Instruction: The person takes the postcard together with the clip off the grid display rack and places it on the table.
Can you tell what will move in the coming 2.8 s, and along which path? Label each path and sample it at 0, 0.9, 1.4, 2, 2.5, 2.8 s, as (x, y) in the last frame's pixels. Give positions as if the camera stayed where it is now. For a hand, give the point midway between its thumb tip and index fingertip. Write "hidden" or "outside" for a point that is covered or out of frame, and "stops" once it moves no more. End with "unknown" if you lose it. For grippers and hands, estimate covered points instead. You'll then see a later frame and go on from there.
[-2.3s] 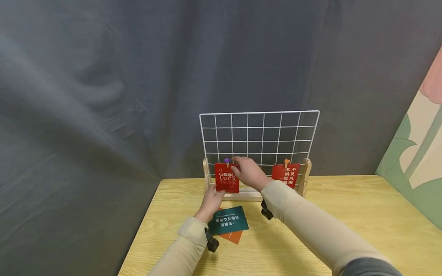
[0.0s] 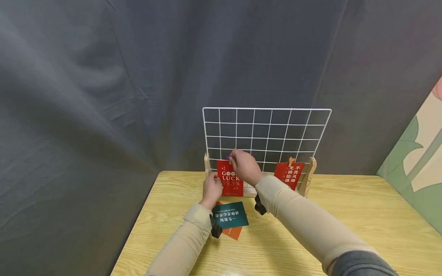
red GOOD LUCK postcard: (230, 178) (229, 182) (227, 179) (229, 182) (224, 186) (226, 192)
purple-topped wooden clip: (229, 159) (244, 163) (249, 164) (256, 168) (259, 171) (262, 174)
left hand: (225, 177) (224, 181) (221, 178) (223, 182) (218, 185) (219, 190)
right hand: (235, 160) (249, 164) (255, 165) (262, 169) (266, 172) (269, 174)

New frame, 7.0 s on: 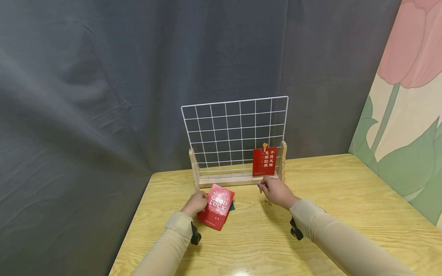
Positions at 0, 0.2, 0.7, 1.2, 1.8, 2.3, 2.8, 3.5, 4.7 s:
purple-topped wooden clip: (260, 186) (261, 189) (262, 193) (264, 197) (265, 198) (262, 207) stops
left hand: (212, 202) (211, 202) (212, 203) (213, 205) (214, 205) (215, 204) (225, 196) (244, 186) (253, 171)
right hand: (265, 188) (267, 190) (268, 194) (269, 197) (270, 199) (270, 197) (274, 183) (274, 167) (269, 150)

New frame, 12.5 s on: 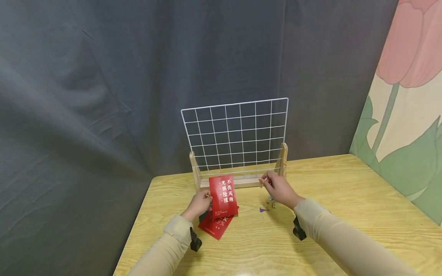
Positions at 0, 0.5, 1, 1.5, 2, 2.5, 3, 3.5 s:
red postcard with Chinese text: (224, 196) (224, 200) (223, 203) (224, 204) stops
orange-topped wooden clip: (261, 181) (262, 183) (264, 186) (265, 190) (265, 194) (266, 197) stops
left hand: (215, 198) (216, 201) (216, 203) (216, 204) (216, 206) stops
right hand: (267, 181) (268, 183) (269, 185) (270, 190) (270, 193) (271, 197) stops

